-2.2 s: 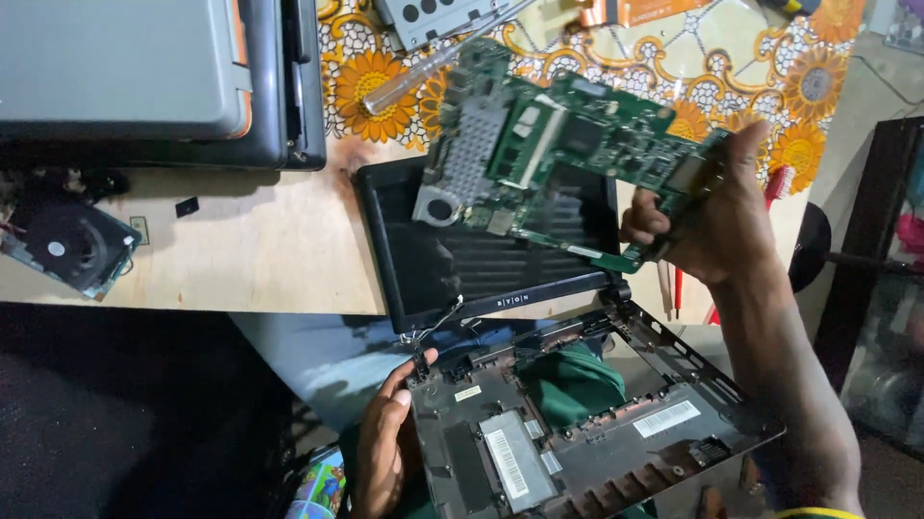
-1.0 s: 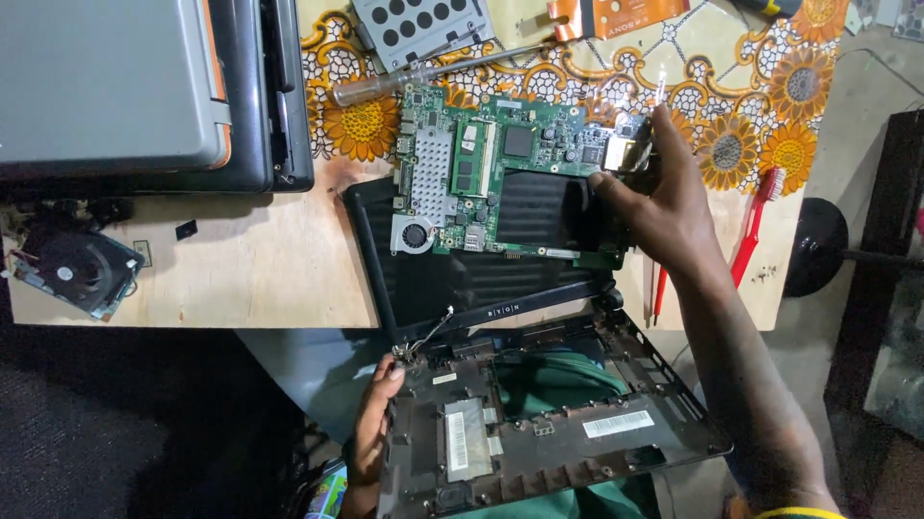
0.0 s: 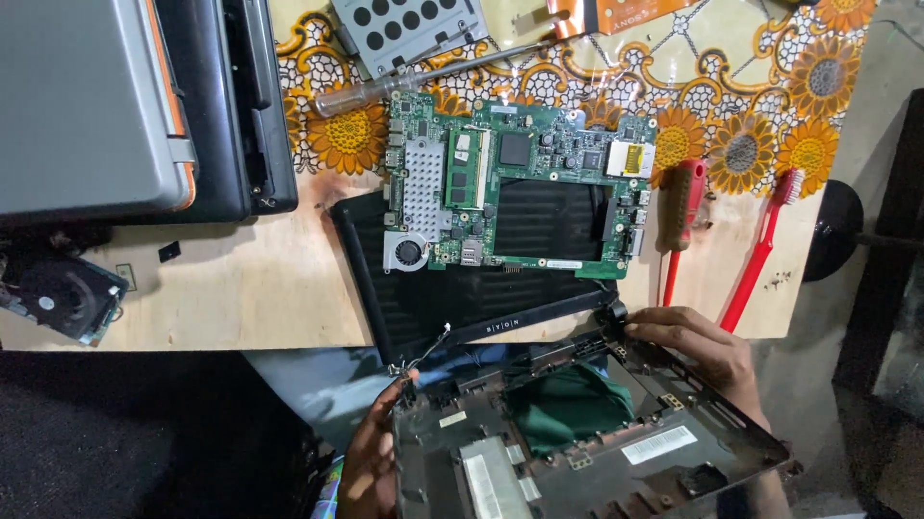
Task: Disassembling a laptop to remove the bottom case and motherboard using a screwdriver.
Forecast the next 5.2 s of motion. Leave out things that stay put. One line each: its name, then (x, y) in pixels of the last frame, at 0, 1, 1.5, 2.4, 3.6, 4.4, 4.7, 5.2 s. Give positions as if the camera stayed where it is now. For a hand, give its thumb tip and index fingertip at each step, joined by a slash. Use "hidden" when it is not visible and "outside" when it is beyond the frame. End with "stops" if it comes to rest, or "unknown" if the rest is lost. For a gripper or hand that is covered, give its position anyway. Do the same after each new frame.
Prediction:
left hand: (391, 436)/(413, 380) (393, 407)/(414, 369) (385, 404)/(418, 365) (399, 405)/(427, 366) (390, 375)/(413, 361) (385, 386)/(394, 365) (376, 378)/(387, 360) (387, 362)/(400, 361)
right hand: (633, 367)/(625, 332) (640, 371)/(622, 327) (630, 353)/(623, 328) (618, 355)/(619, 339) (635, 352)/(641, 328) (648, 341)/(641, 314) (649, 340)/(641, 314) (635, 331)/(624, 296)

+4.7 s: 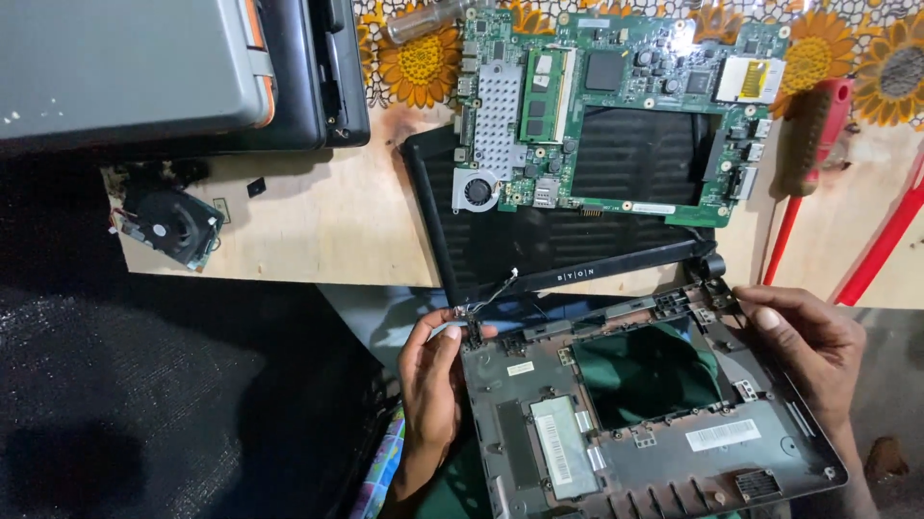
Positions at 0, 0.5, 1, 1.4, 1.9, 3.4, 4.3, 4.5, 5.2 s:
green laptop motherboard: (606, 105) (606, 105) (606, 105) (606, 105) (616, 115) (608, 122) (595, 159) (598, 169) (662, 123)
black laptop bottom case with hinged screen: (592, 320) (591, 326) (581, 322) (578, 320) (562, 316) (527, 322) (526, 318) (541, 311) (541, 311)
left hand: (450, 330)/(462, 315) (462, 316)/(474, 316) (452, 307)/(473, 316) (448, 310)/(465, 310) (431, 313)/(455, 315) (411, 348)/(406, 288) (405, 344)/(389, 289) (424, 363)/(435, 334) (652, 289)/(656, 283)
right hand: (757, 317)/(749, 287) (741, 304)/(730, 264) (735, 296)/(721, 266) (742, 293)/(720, 273) (745, 209)/(731, 187) (674, 228)/(683, 220) (701, 261)/(699, 255) (705, 276)/(701, 259) (712, 276)/(718, 251)

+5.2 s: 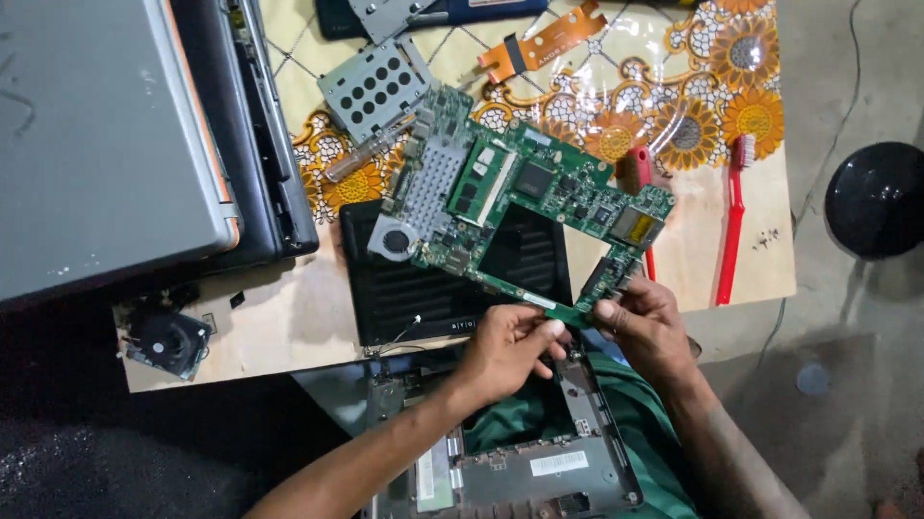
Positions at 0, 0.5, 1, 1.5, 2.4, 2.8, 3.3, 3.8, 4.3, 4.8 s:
green laptop motherboard: (523, 202) (540, 193) (535, 192) (541, 185) (483, 357) (430, 405) (422, 419) (422, 416) (411, 416) (367, 437)
left hand: (557, 327)/(565, 322) (559, 319)/(567, 328) (562, 315)/(562, 321) (560, 310)/(558, 324) (403, 354)/(452, 286) (407, 405)/(399, 319) (441, 456)/(437, 363) (434, 470)/(419, 359) (420, 477)/(399, 355) (371, 500)/(345, 395)
right hand: (598, 308)/(598, 288) (600, 308)/(604, 295) (601, 294)/(597, 285) (599, 288)/(601, 276) (601, 370)/(587, 335) (562, 376)/(547, 361) (589, 344)/(563, 329) (561, 363)/(539, 359) (571, 359)/(550, 356) (549, 345)/(529, 332)

